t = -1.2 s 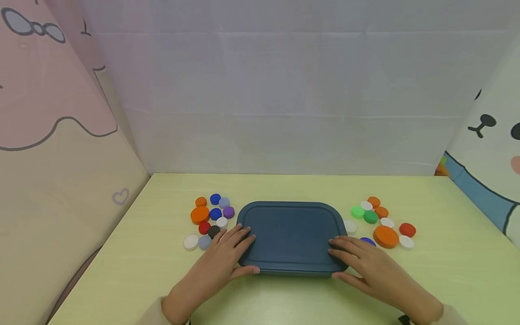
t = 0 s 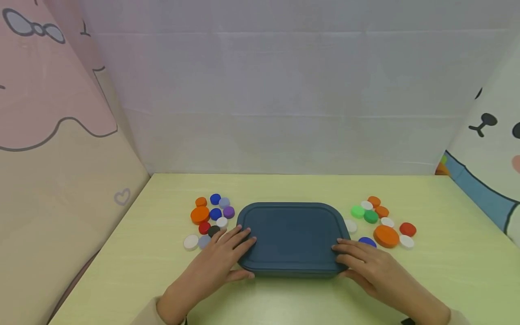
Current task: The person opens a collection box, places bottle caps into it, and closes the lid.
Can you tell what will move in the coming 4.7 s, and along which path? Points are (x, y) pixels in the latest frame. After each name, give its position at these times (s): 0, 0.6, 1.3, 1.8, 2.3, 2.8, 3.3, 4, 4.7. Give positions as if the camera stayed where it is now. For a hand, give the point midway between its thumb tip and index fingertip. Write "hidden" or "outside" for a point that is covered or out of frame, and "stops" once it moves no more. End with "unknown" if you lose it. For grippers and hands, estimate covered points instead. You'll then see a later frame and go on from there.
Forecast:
dark blue box lid: (292, 236) (293, 230) (292, 220) (292, 212) (291, 196) (291, 188) (289, 183) (286, 180) (285, 184)
left hand: (254, 258) (250, 247) (240, 221) (242, 214) (247, 202) (246, 194) (247, 188) (245, 181) (244, 184)
right hand: (335, 269) (339, 255) (342, 237) (345, 220) (342, 195) (336, 178) (326, 167) (327, 162) (324, 173)

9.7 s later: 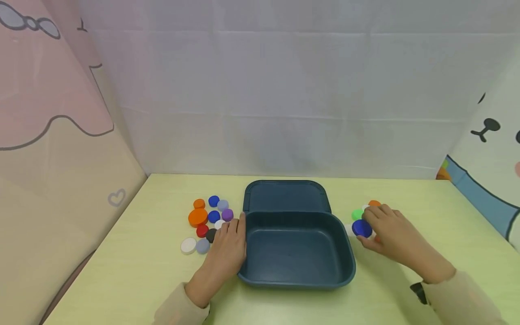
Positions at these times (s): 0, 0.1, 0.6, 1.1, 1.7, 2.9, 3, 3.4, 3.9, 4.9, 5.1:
wide dark blue bottle cap: (362, 228) (360, 225) (340, 226) (314, 241) (309, 250) stops
right hand: (358, 231) (356, 227) (337, 226) (311, 241) (307, 252) (328, 224) (333, 221) (347, 220) (350, 226) stops

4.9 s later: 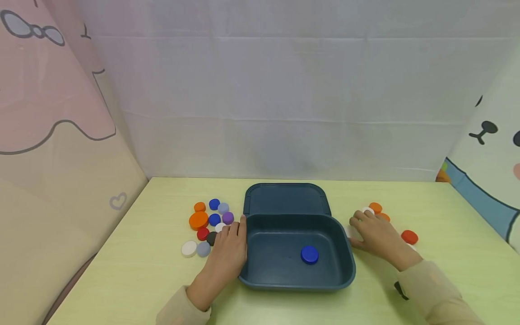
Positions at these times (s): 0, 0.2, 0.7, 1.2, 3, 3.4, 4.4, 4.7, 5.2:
white bottle cap: (352, 232) (353, 229) (347, 219) (333, 222) (313, 239) stops
right hand: (351, 234) (352, 230) (349, 222) (333, 223) (315, 240) (314, 241) (341, 222) (357, 224) (380, 236)

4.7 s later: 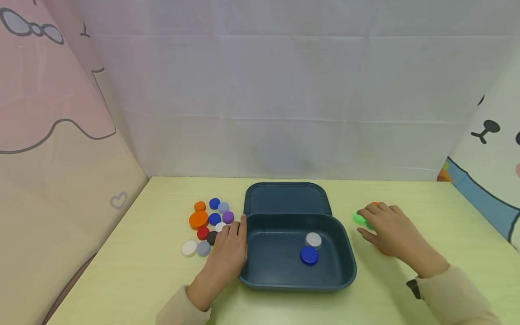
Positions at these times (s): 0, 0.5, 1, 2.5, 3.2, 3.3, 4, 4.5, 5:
large orange bottle cap: (388, 244) (388, 244) (388, 243) (376, 233) (348, 233) (340, 237) (322, 255) stops
right hand: (358, 224) (381, 235) (383, 242) (374, 235) (347, 236) (338, 239) (319, 257) (321, 261) (320, 253)

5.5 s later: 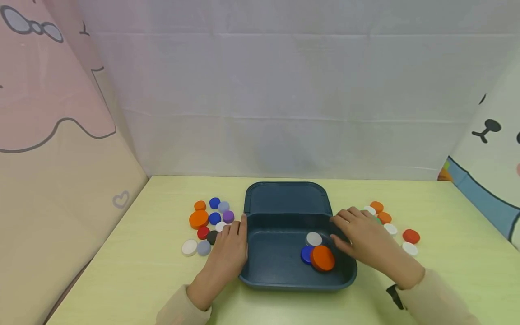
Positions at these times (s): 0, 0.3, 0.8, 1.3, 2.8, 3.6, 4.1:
light green bottle cap: (360, 216) (360, 216) (360, 216) (360, 216) (359, 215) (344, 211) hidden
right hand: (331, 230) (344, 218) (358, 213) (363, 213) (360, 216) (345, 216) unknown

